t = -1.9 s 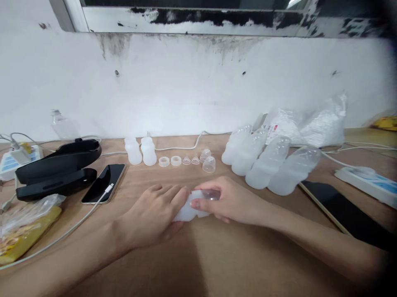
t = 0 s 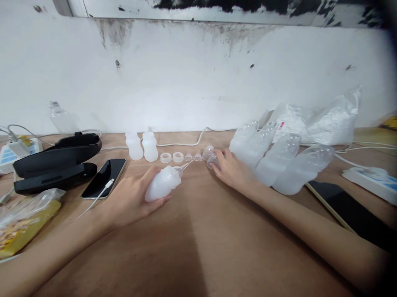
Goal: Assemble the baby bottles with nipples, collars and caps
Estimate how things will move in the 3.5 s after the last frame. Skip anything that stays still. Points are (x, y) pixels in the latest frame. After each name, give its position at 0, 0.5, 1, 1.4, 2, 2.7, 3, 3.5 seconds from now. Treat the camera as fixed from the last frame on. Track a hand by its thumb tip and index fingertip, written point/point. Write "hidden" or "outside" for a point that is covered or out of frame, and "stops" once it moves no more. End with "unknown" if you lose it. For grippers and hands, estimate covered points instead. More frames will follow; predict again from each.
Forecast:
frosted baby bottle body: (159, 185) (179, 198) (174, 205) (158, 211) (130, 156) stops
clear dome bottle cap: (214, 163) (226, 168) stops
white bottle collar ring: (174, 177) (192, 195) (190, 202) (187, 197) (190, 194) stops
clear bottle nipple: (181, 170) (190, 184) (200, 201) hidden hidden (194, 164) stops
left hand: (167, 195)/(163, 175) (175, 202)/(177, 192) (180, 223)/(185, 192) (165, 232)/(177, 210) (138, 154)/(120, 137) (135, 140)/(134, 138) (139, 136)/(136, 137) (160, 175)/(160, 159)
right hand: (213, 163)/(215, 154) (182, 200)/(183, 203) (187, 204)/(179, 181) (196, 199)/(180, 206) (187, 200)/(179, 190) (148, 153)/(150, 134) (149, 154)/(151, 136) (170, 169)/(178, 162)

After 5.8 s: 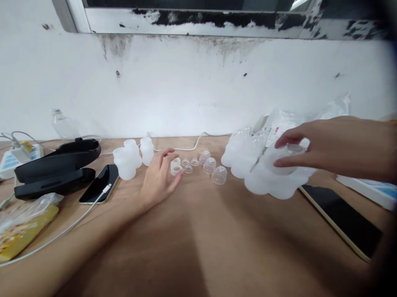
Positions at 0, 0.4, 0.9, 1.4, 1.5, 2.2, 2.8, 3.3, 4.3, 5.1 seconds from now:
frosted baby bottle body: hidden (192, 191) (143, 200) (149, 199) (150, 199) (170, 206) (160, 203) (163, 195) (148, 166) (142, 159)
clear dome bottle cap: hidden (212, 182) (241, 199) (229, 182) (228, 182) (223, 186) stops
white bottle collar ring: hidden hidden (157, 188) (163, 189) (164, 189) (183, 200) (179, 201) (180, 191) (186, 201) (188, 203)
clear bottle nipple: hidden hidden (165, 184) (170, 184) (171, 184) (192, 197) (188, 200) (187, 189) (188, 197) (190, 198)
left hand: (183, 172)/(181, 157) (198, 202)/(197, 179) (149, 209)/(148, 187) (156, 208)/(155, 186) (157, 209)/(156, 186) (175, 214)/(175, 195) (171, 222)/(176, 195) (171, 209)/(174, 185) (162, 192)/(158, 182) (153, 180)/(149, 171)

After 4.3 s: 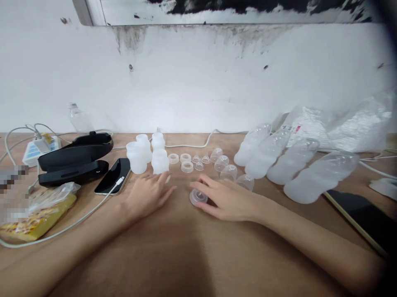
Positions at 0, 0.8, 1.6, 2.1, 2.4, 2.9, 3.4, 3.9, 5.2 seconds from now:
frosted baby bottle body: (160, 161) (154, 154) stops
white bottle collar ring: (198, 198) (200, 201) (172, 179) (175, 166) hidden hidden hidden (174, 167) (172, 166)
clear bottle nipple: (200, 195) (203, 196) (213, 164) (207, 163) stops
frosted baby bottle body: (259, 163) (259, 163) (259, 163) (259, 163) (259, 163) (259, 163) (262, 163) (264, 163) (189, 216)
clear dome bottle cap: (282, 136) (282, 136) (282, 136) (282, 136) (282, 136) (282, 136) (282, 136) (277, 138) (226, 213)
left hand: (173, 188)/(170, 177) (164, 176)/(160, 166) (173, 182)/(174, 176) (170, 170)/(177, 161) (185, 173)/(192, 166) (183, 173)/(189, 170) (176, 172)/(183, 169) (173, 169)/(179, 166) (182, 225)/(196, 200)
right hand: (200, 201)/(191, 189) (202, 199)/(201, 197) (211, 165)/(211, 162) (211, 164)/(210, 166) (210, 164)/(209, 166) (208, 165)/(208, 165) (220, 157)/(217, 151) (265, 142)/(262, 134) (200, 229)/(206, 224)

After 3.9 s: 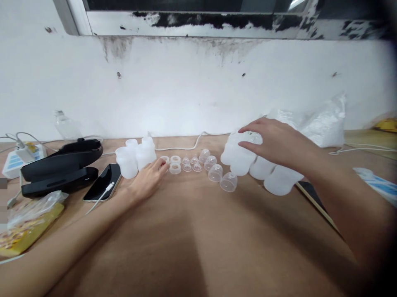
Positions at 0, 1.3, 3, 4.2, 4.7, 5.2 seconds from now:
clear dome bottle cap: (215, 172) (215, 172) (215, 172) (220, 166) stops
clear dome bottle cap: (228, 182) (228, 182) (228, 182) (228, 182) (217, 178) (211, 172)
frosted baby bottle body: (242, 161) (176, 214) (146, 204) (146, 207) (149, 209) (151, 212)
clear dome bottle cap: (252, 139) (209, 208) (210, 152) (214, 154) stops
white bottle collar ring: hidden (197, 211) (166, 196) (167, 199) (170, 201) (173, 204)
clear bottle nipple: hidden hidden (177, 192) (178, 195) (181, 197) (183, 200)
left hand: (163, 171)/(168, 168) (170, 224)/(183, 199) (145, 213)/(151, 184) (147, 216)/(153, 186) (150, 217)/(156, 189) (154, 219)/(158, 197)
right hand: (242, 142)/(240, 135) (185, 225)/(192, 221) (216, 157)/(207, 152) (223, 160)/(222, 155) (221, 178)/(218, 171) (207, 169)/(207, 161)

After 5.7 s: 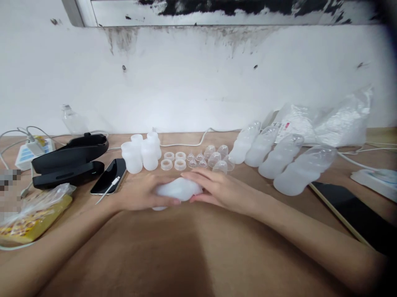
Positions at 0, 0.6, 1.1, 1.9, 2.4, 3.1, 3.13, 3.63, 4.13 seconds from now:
frosted baby bottle body: (159, 201) (163, 193) (124, 170) stops
white bottle collar ring: (195, 188) (203, 171) (194, 190) (186, 183) (180, 175) (180, 175) (180, 176) (180, 176) hidden
clear bottle nipple: (198, 186) (211, 168) (195, 185) (192, 177) (194, 173) stops
frosted baby bottle body: (239, 151) (239, 151) (239, 151) (239, 151) (239, 151) (239, 151) (239, 151) (243, 146) (194, 183)
clear dome bottle cap: (251, 131) (251, 131) (251, 131) (251, 131) (251, 131) (251, 131) (251, 131) (255, 130) (215, 166)
right hand: (191, 200)/(183, 181) (211, 174)/(191, 173) (196, 194)/(193, 186) (194, 175)/(192, 177) (197, 173)/(193, 167) (235, 133)/(243, 116) (236, 133)/(245, 116) (247, 134)/(251, 126) (198, 165)/(207, 177)

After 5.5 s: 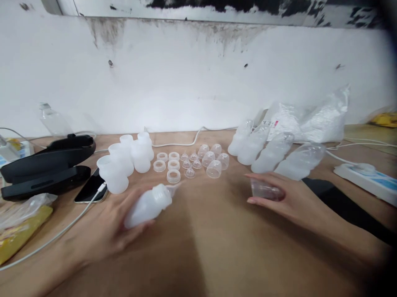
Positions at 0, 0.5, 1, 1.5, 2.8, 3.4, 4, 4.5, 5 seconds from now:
frosted baby bottle body: (142, 210) (146, 208) (174, 209) (165, 204) (138, 171) (134, 168) stops
clear dome bottle cap: (265, 191) (229, 170) stops
white bottle collar ring: (163, 196) (163, 193) (194, 209) (187, 199) (182, 201) (182, 204) (182, 200) (161, 178) (160, 177)
clear bottle nipple: (172, 190) (172, 186) (203, 210) (197, 196) (185, 199) (184, 198) (188, 194) (201, 173) (199, 173)
left hand: (152, 220)/(156, 192) (154, 216)/(153, 188) (166, 217)/(181, 192) (168, 214)/(173, 179) (154, 195)/(149, 185) (150, 189)/(146, 181) (186, 207)/(184, 198) (158, 183)/(160, 178) (161, 182)/(172, 173)
right hand: (247, 194)/(243, 175) (224, 174)/(227, 155) (181, 197)/(181, 215) (187, 180)/(178, 180) (187, 207)/(171, 194) (187, 203)/(181, 199) (185, 194)/(186, 196) (201, 174)/(204, 170) (199, 171)/(202, 169)

